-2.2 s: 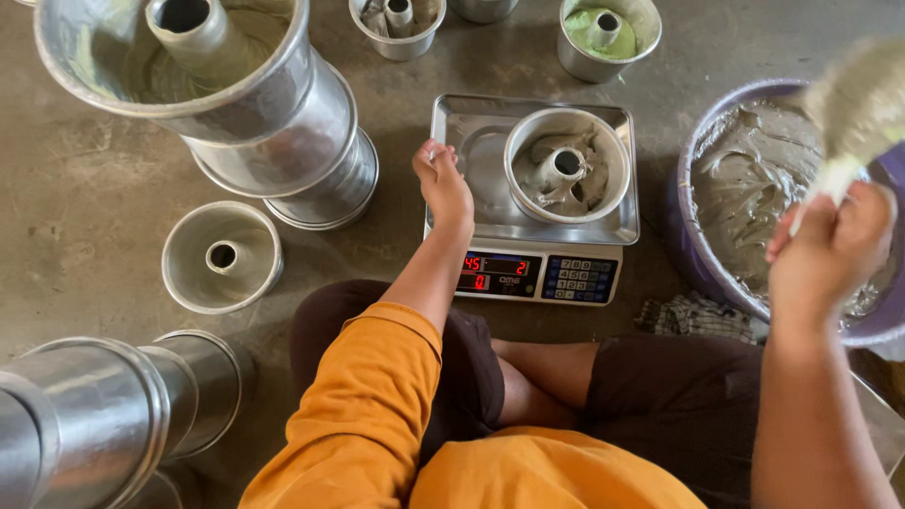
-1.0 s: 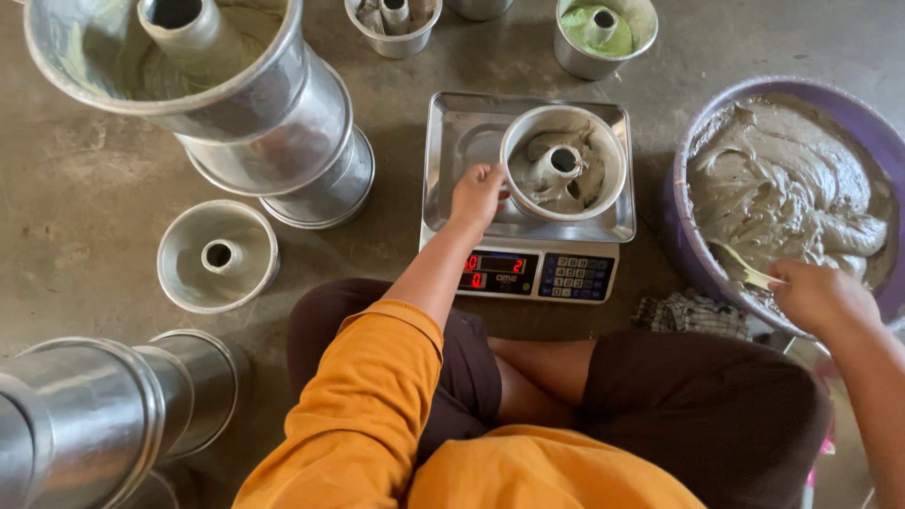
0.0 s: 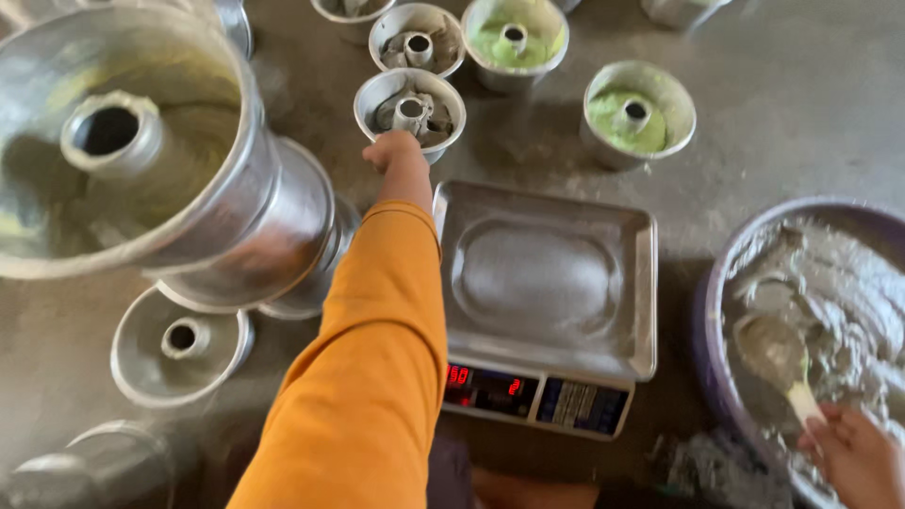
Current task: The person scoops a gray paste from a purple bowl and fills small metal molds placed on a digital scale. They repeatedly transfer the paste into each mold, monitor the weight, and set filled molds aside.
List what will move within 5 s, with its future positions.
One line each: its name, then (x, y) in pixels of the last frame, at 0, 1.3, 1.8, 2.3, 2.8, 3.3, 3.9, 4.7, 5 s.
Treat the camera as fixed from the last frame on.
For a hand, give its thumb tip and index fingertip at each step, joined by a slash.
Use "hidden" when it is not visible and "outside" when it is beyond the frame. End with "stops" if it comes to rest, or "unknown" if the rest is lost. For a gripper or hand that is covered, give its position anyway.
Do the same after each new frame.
pale plastic spatula: (785, 370) (821, 381) (821, 384) (818, 385) (810, 392) (812, 360) (786, 378) (798, 337) (856, 288)
small metal tube mold: (410, 115) (410, 75) stops
small metal tube mold: (181, 339) (181, 339) (108, 356) outside (546, 273) (529, 249) (529, 249) (529, 249) (537, 240)
left hand: (377, 118)/(361, 136) (177, 375)/(207, 381) (74, 424)/(122, 395) outside (479, 287)/(496, 289) (537, 360)/(533, 356) (578, 463)/(600, 418) (496, 299)/(486, 254) (481, 257)/(464, 227)
right hand: (807, 408)/(808, 401) (832, 425)/(830, 419) (834, 430)/(833, 422) (829, 432)/(827, 427) (826, 436)/(817, 429) (841, 413)/(843, 383) (865, 440)/(829, 400) (816, 391)/(792, 380) (881, 355)/(854, 330)

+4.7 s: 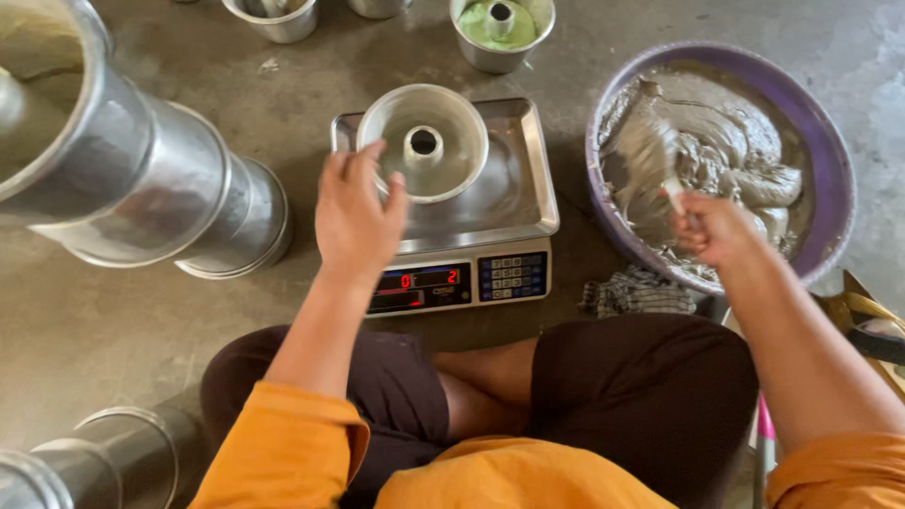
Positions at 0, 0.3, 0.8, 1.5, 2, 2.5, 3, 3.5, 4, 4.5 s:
pale plastic spatula: (659, 163) (665, 95) (459, 193) (504, 157) (660, 210) (652, 229) (648, 173) (761, 92) (476, 194) (476, 190)
small metal tube mold: (423, 144) (436, 144) (456, 164) (457, 163) (466, 164) (468, 168) stops
left hand: (395, 184)/(373, 146) (390, 170)/(370, 151) (404, 190)/(396, 171) (422, 205)/(412, 184) (409, 180)/(416, 186) (406, 182)/(408, 186) (417, 195)/(423, 202) (421, 189)/(428, 192) (426, 196)/(435, 200) (425, 195)/(433, 200)
right hand: (678, 200)/(663, 199) (690, 140)/(673, 129) (514, 208)/(501, 200) (533, 195)/(526, 185) (718, 239)/(699, 230) (674, 241)/(670, 236) (674, 204)/(659, 203) (773, 143)/(755, 137) (523, 213)/(515, 201) (529, 228)/(513, 214)

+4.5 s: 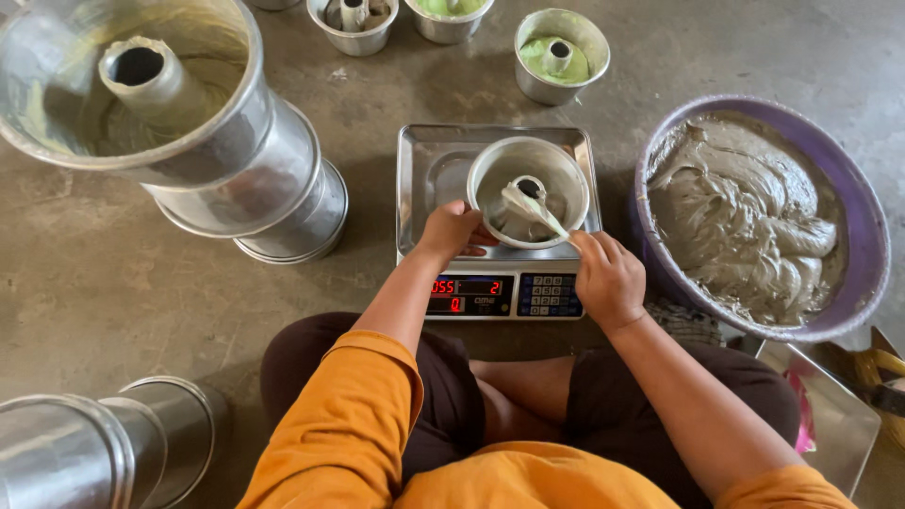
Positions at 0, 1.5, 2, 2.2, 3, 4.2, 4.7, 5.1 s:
pale plastic spatula: (536, 211) (702, 218) (680, 237) (715, 205) (523, 215) (782, 305) (777, 268) (718, 251)
left hand: (479, 211)/(484, 216) (460, 197)/(457, 202) (476, 211)/(478, 219) (472, 204)/(474, 212) (485, 215)/(491, 224) (430, 185)/(432, 185) (448, 192)/(453, 194) (456, 195)/(461, 197)
right hand: (582, 252)/(570, 237) (760, 259)/(737, 242) (702, 258)/(695, 250) (734, 239)/(725, 232) (577, 250)/(558, 229) (815, 348)/(816, 332) (806, 301)/(809, 288) (763, 277)/(746, 265)

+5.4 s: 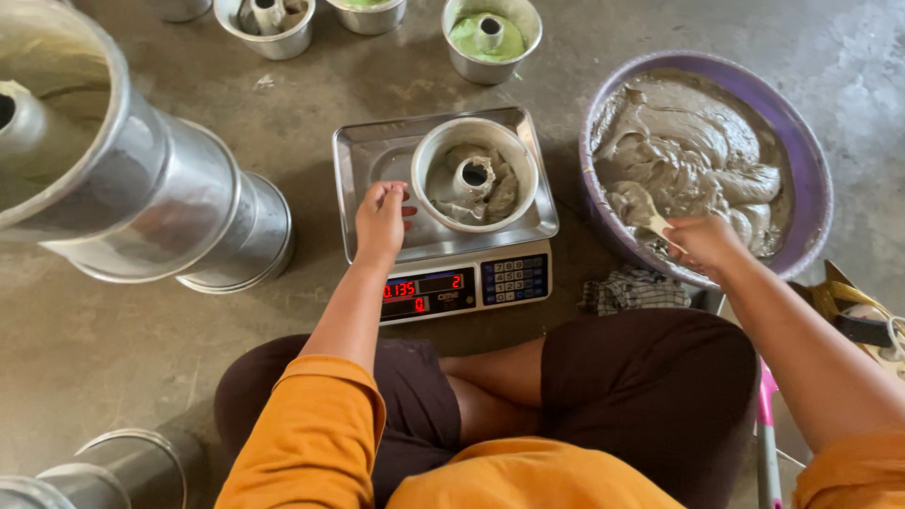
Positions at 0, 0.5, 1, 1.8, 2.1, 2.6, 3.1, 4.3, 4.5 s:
pale plastic spatula: (643, 213) (624, 141) (474, 200) (674, 224) (652, 232) (638, 145) (461, 178) (764, 207) (659, 156)
left hand: (397, 188)/(406, 188) (383, 177)/(394, 175) (367, 172)/(378, 171) (432, 210)/(444, 216) (354, 186)/(367, 189) (347, 179)/(365, 178) (333, 177)/(351, 175) (372, 179)/(393, 185) (381, 180)/(401, 186)
right hand: (663, 231)/(661, 221) (648, 184)/(632, 177) (523, 233)/(512, 215) (710, 243)/(705, 233) (671, 245)/(671, 232) (663, 191)/(644, 186) (505, 212)/(494, 191) (765, 252)/(770, 232) (690, 205)/(685, 190)

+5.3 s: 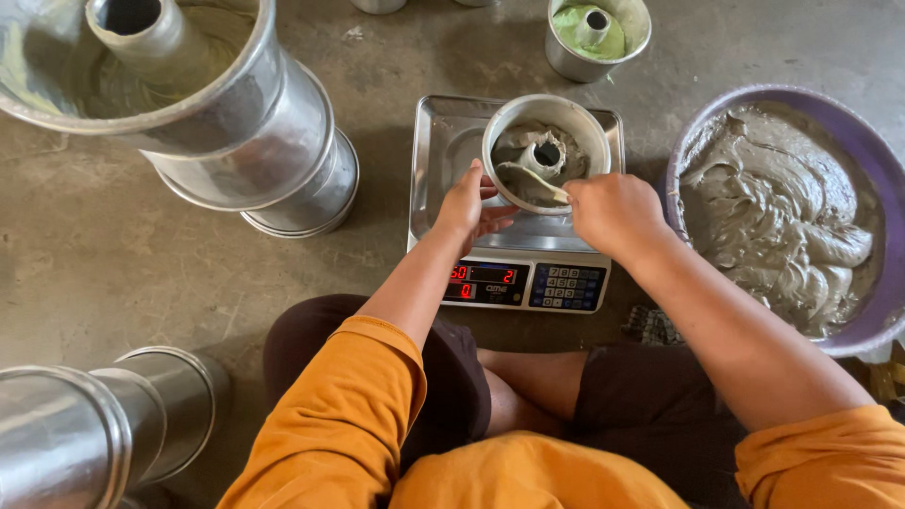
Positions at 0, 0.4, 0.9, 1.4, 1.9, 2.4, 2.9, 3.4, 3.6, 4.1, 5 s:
pale plastic spatula: (534, 181) (685, 127) (852, 313) (857, 248) (740, 217) (744, 214) (727, 207) (619, 177) (411, 162) outside outside
small metal tube mold: (546, 154) (545, 154) (545, 154) (545, 154) (543, 155) (351, 52) outside stops
stack of metal molds: (96, 427) (96, 427) (96, 427) (96, 427) (96, 427) (96, 427) (96, 427) (96, 427) (96, 427) (62, 439) (133, 390)
left hand: (475, 164)/(494, 182) (461, 156)/(477, 168) (450, 154)/(468, 162) (458, 157)/(478, 172) (471, 149)/(499, 175) (325, 29)/(349, 82) outside/(382, 1) (331, 313)/(307, 253) (110, 502)/(86, 463) outside (131, 454)/(122, 437)
right hand: (576, 201)/(573, 200) (721, 205)/(716, 194) (821, 374)/(842, 377) (834, 293)/(818, 284) (730, 259)/(717, 263) (734, 258)/(719, 261) (725, 252)/(708, 255) (630, 228)/(618, 232) (452, 241)/(444, 239) (47, 275)/(44, 283) (58, 273)/(50, 273)

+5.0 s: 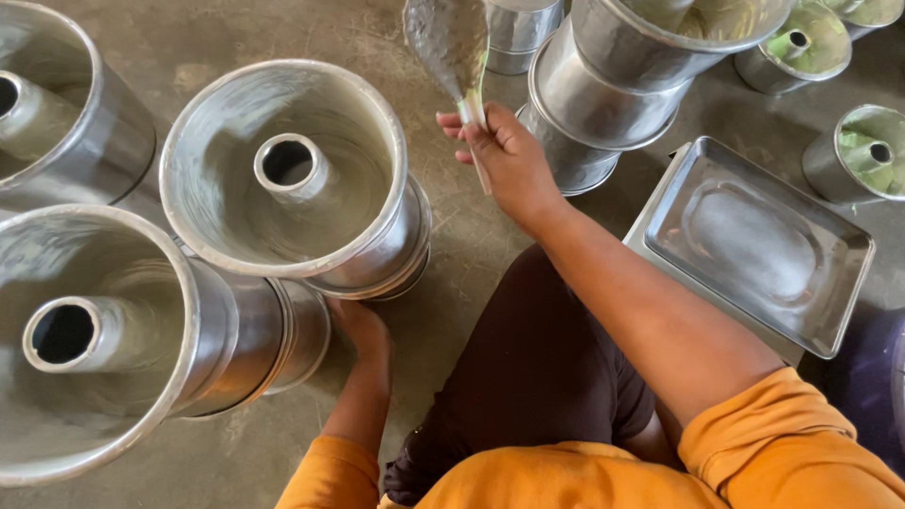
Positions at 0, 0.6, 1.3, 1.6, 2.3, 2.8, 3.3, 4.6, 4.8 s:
pale plastic spatula: (457, 64) (551, 50) (638, 34) (646, 37) outside outside outside outside outside
small metal tube mold: (286, 168) (383, 110) (471, 74) (488, 66) (824, 253) (777, 242) stops
stack of metal molds: (361, 240) (417, 203) (472, 165) stops
left hand: (342, 285)/(331, 270) (376, 246)/(378, 232) (392, 211)/(363, 185) (356, 115)/(361, 55) (769, 213)/(772, 207) (769, 274)/(780, 246) (715, 411)/(726, 385) (712, 209)/(697, 192) (717, 219)/(703, 211)
right hand: (470, 126)/(456, 123) (551, 108)/(539, 119) (625, 92)/(612, 107) (635, 72)/(613, 73) (886, 318)/(887, 308) outside outside outside outside

